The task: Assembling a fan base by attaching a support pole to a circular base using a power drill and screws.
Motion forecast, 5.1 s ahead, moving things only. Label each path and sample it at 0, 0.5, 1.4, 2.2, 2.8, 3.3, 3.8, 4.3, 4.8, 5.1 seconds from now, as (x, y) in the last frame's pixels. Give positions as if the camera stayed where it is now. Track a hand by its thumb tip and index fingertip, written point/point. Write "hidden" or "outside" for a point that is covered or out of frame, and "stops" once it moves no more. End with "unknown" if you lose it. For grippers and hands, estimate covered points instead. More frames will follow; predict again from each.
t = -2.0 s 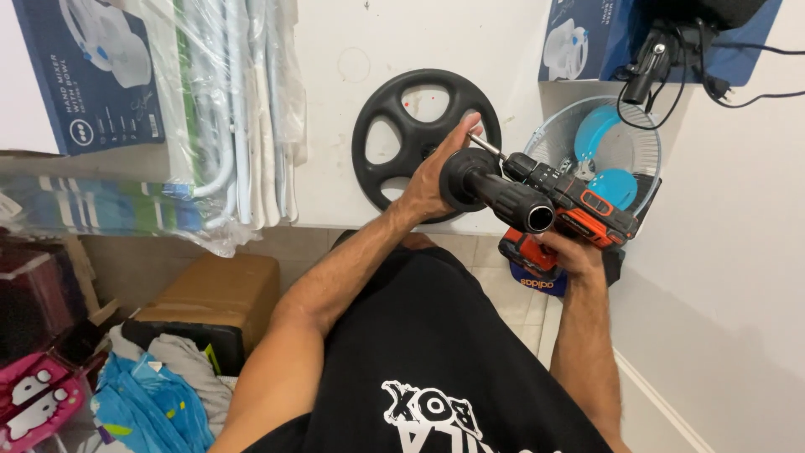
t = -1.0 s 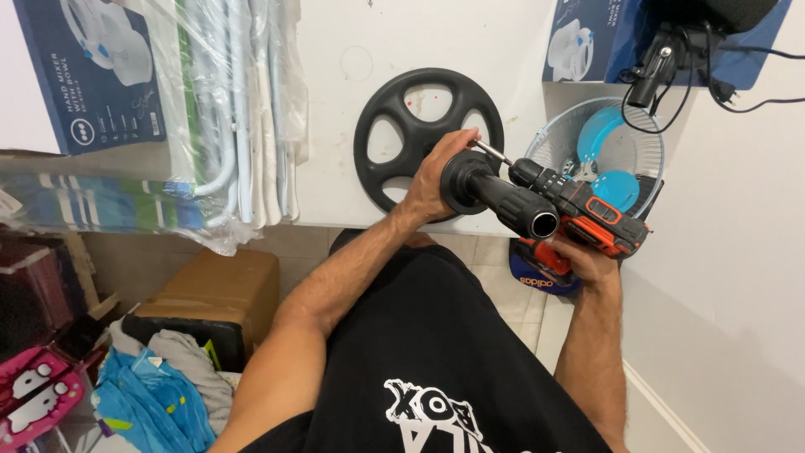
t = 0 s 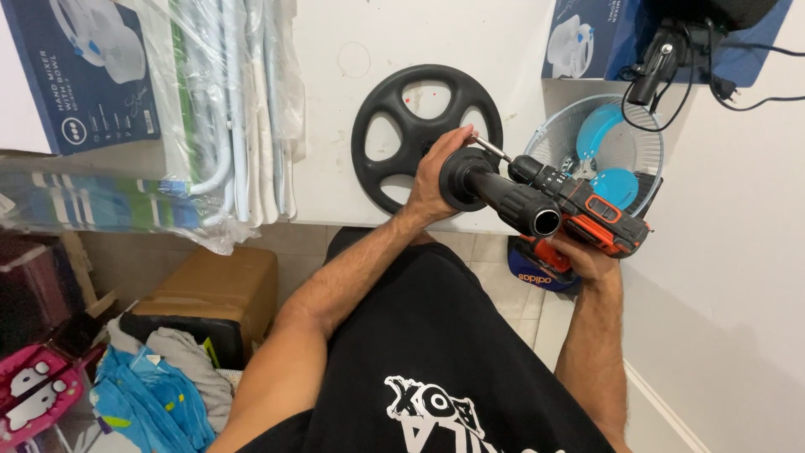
orange and black cordless drill: (586, 211) (586, 212) (587, 213) (596, 221) (582, 269) (503, 273) (467, 248) (462, 232) (456, 235) (455, 237)
black fan support pole: (489, 189) (489, 188) (494, 186) (486, 183) (510, 187) (507, 183) (508, 185) (500, 194) (491, 199) (487, 201)
small metal screw: (472, 136) (472, 135) (475, 133) (488, 124) (499, 188) (440, 186) (418, 169) (412, 167) (403, 169) (401, 171)
left hand: (492, 198)/(471, 127) (491, 196)/(470, 125) (493, 186)/(471, 124) (491, 200)/(479, 133) (509, 222)/(539, 184) (486, 200)/(480, 191) (481, 192)/(477, 183) (469, 205)/(463, 196) (460, 207)/(456, 200) (456, 209)/(451, 198)
right hand: (527, 231)/(545, 228) (528, 230)/(544, 222) (534, 219)/(545, 218) (545, 240)/(556, 238) (551, 288)/(561, 283) (469, 281)/(480, 284) (438, 262)/(447, 265) (436, 250)/(444, 253) (435, 255)/(437, 257) (435, 257)/(433, 246)

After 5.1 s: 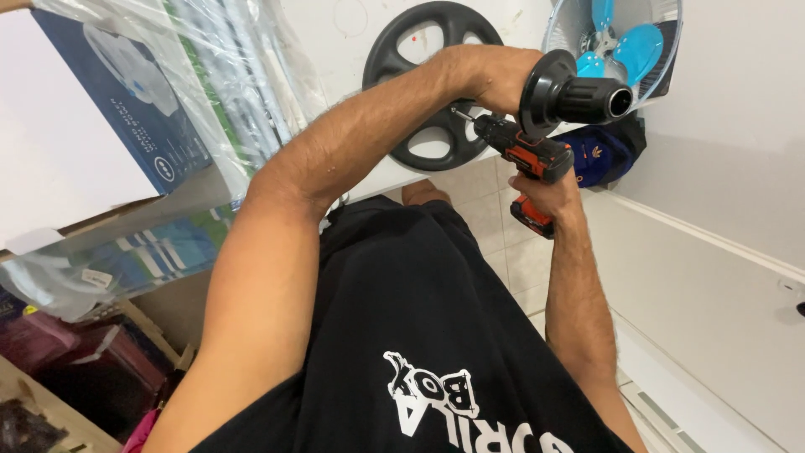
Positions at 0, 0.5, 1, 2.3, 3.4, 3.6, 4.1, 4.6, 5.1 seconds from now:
orange and black cordless drill: (528, 151) (532, 159) (508, 170) (458, 179) (450, 177) (452, 168) (514, 180) (568, 137) (598, 87)
black fan support pole: (565, 97) (562, 97) (556, 107) (529, 124) (519, 120) (519, 113) (500, 101) (531, 111) (488, 112)
small metal screw: (453, 109) (457, 118) (411, 141) hidden hidden hidden (430, 148) (487, 98) (494, 70)
left hand: (532, 118)/(525, 109) (526, 126)/(520, 115) (526, 130)/(520, 117) (522, 137)/(518, 131) (531, 136)/(531, 111) (528, 137)/(533, 109) (501, 128)/(500, 94) (543, 133)/(559, 101) (504, 97)/(512, 66)
right hand: (514, 178)/(510, 168) (511, 183)/(518, 184) (491, 197)/(495, 190) (442, 174)/(445, 167) (433, 177)/(436, 148) (435, 179)/(434, 151) (502, 202)/(503, 190) (556, 163)/(553, 149) (576, 118)/(584, 100)

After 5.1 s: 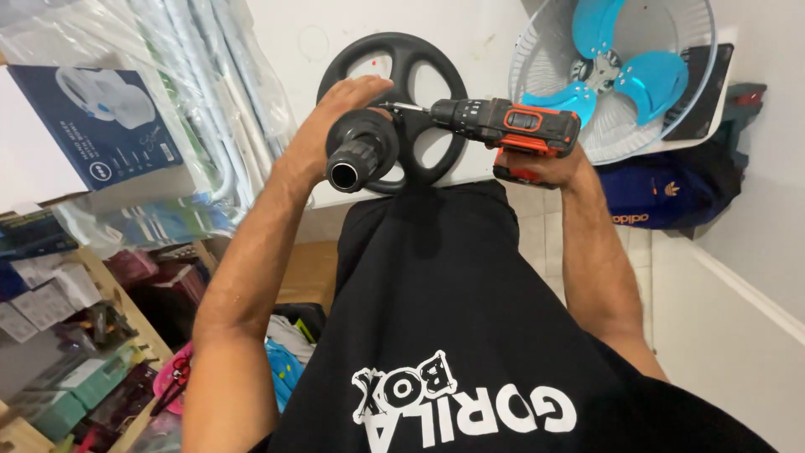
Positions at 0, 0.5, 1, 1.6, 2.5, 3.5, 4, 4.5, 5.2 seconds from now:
orange and black cordless drill: (513, 128) (523, 118) (447, 99) (429, 94) (421, 103) (435, 100) (441, 105) (452, 101) (443, 112)
small metal screw: (386, 103) (388, 109) hidden hidden hidden hidden (395, 124) stops
left hand: (381, 133)/(392, 102) (376, 137)/(386, 112) (367, 148)/(372, 138) (371, 148)/(363, 145) (371, 146)/(360, 147) (362, 157)/(352, 154) (362, 160)/(353, 164) stops
right hand: (487, 159)/(494, 141) (496, 150)/(500, 130) (443, 126)/(464, 118) (438, 119)/(456, 114) (434, 122)/(448, 116) (432, 131)/(456, 119) (433, 138)/(457, 121) (447, 133)/(434, 99) (440, 140)/(460, 134)

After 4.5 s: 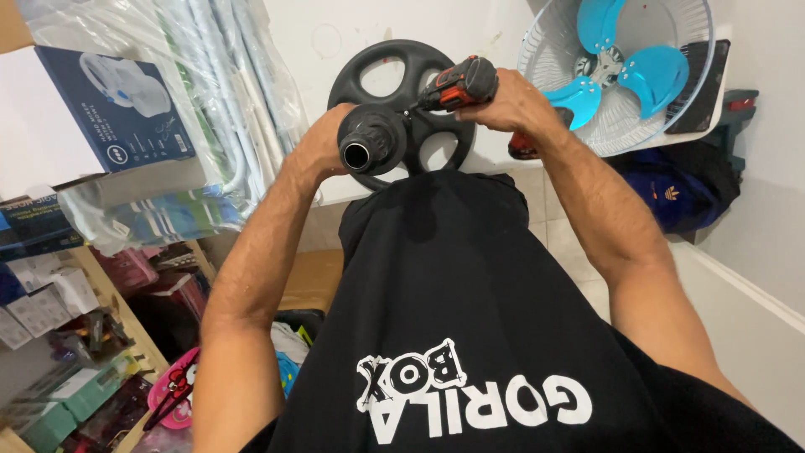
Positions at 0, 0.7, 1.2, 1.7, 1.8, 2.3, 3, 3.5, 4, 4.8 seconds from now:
orange and black cordless drill: (465, 86) (456, 98) (447, 97) (435, 100) (430, 100) (424, 102) (453, 92) (486, 107) (486, 104) (475, 106)
black fan support pole: (370, 141) (372, 141) (372, 140) (372, 140) (371, 139) (372, 137) (370, 132) (369, 139) (385, 137) (399, 140)
left hand: (374, 146)/(364, 146) (374, 145)/(364, 144) (376, 144)/(366, 144) (376, 144)/(366, 143) (377, 144)/(367, 143) (380, 142)/(373, 144) (379, 136)/(375, 134) (365, 144)/(369, 135) (378, 126)/(377, 131) (369, 98)/(362, 87)
right hand: (460, 115)/(447, 85) (453, 125)/(471, 120) (449, 124)/(469, 118) (440, 122)/(462, 116) (441, 121)/(459, 117) (444, 120)/(454, 120) (451, 117)/(472, 107) (475, 137)/(479, 113) (469, 129)/(480, 133) (454, 135)/(462, 140)

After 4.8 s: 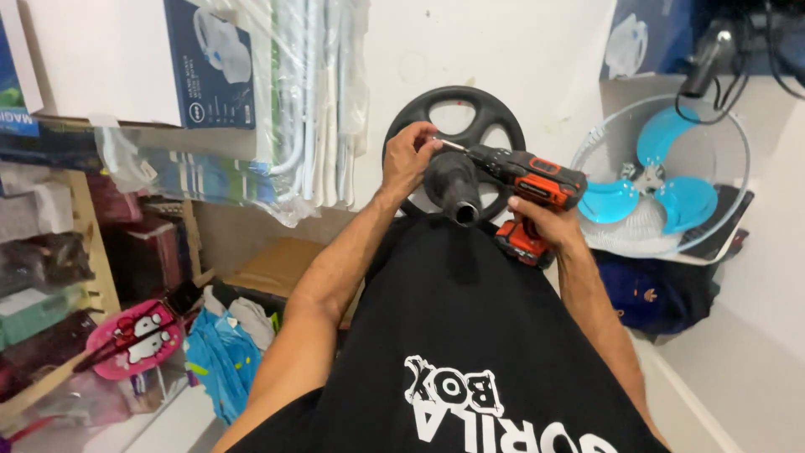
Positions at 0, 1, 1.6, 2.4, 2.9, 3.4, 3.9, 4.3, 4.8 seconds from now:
orange and black cordless drill: (533, 182) (543, 180) (545, 179) (549, 178) (548, 179) (548, 180) (549, 179) stops
black fan support pole: (454, 186) (465, 188) (465, 187) (472, 187) stops
small metal screw: (434, 138) (437, 136) (437, 137) (443, 131) (441, 132) (444, 133) stops
left hand: (440, 142)/(437, 130) (431, 131)/(441, 129) (433, 132)/(443, 127) (436, 125)/(439, 114) (436, 128)/(439, 117) (439, 129)/(437, 116) stops
right hand: (507, 200)/(511, 207) (507, 200)/(516, 203) (511, 200)/(520, 203) (512, 201)/(522, 203) stops

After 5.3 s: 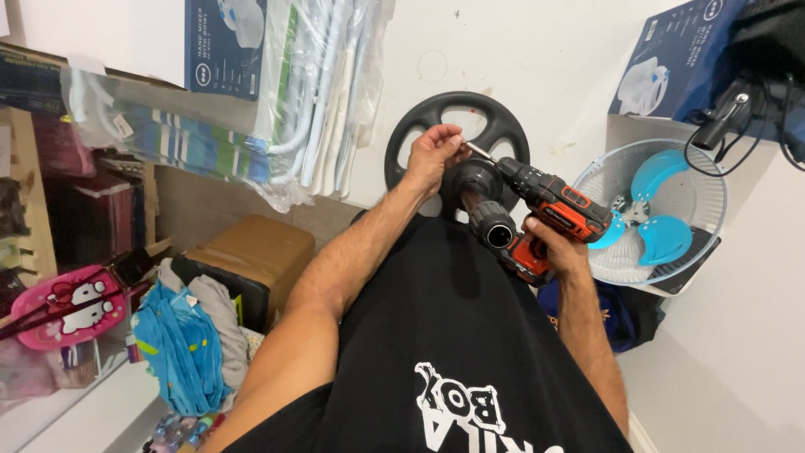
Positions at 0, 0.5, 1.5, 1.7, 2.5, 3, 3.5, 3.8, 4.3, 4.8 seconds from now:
orange and black cordless drill: (558, 204) (561, 204) (555, 308) (509, 322) (460, 262) (452, 246) (446, 237) (449, 235) stops
black fan support pole: (479, 199) (483, 198) (497, 210) (496, 204) (476, 206) (477, 208) (480, 208) (482, 207) (482, 206) (488, 206)
small metal screw: (464, 141) (465, 135) (488, 208) (492, 221) hidden hidden hidden hidden hidden hidden
left hand: (459, 138)/(458, 130) (464, 194)/(472, 166) (478, 231)/(501, 210) (468, 213)/(478, 209) (452, 208)/(463, 205) (452, 206)/(462, 203) (453, 205)/(464, 200) (455, 206)/(465, 199) (454, 204)/(466, 197) (453, 192)/(469, 194)
right hand: (522, 219)/(526, 223) (524, 217)/(530, 218) (522, 302)/(524, 302) (483, 316)/(486, 313) (439, 263)/(447, 260) (430, 249)/(439, 251) (425, 241)/(440, 242) (428, 241)/(444, 242) (426, 238)/(441, 240) (438, 243)/(446, 238)

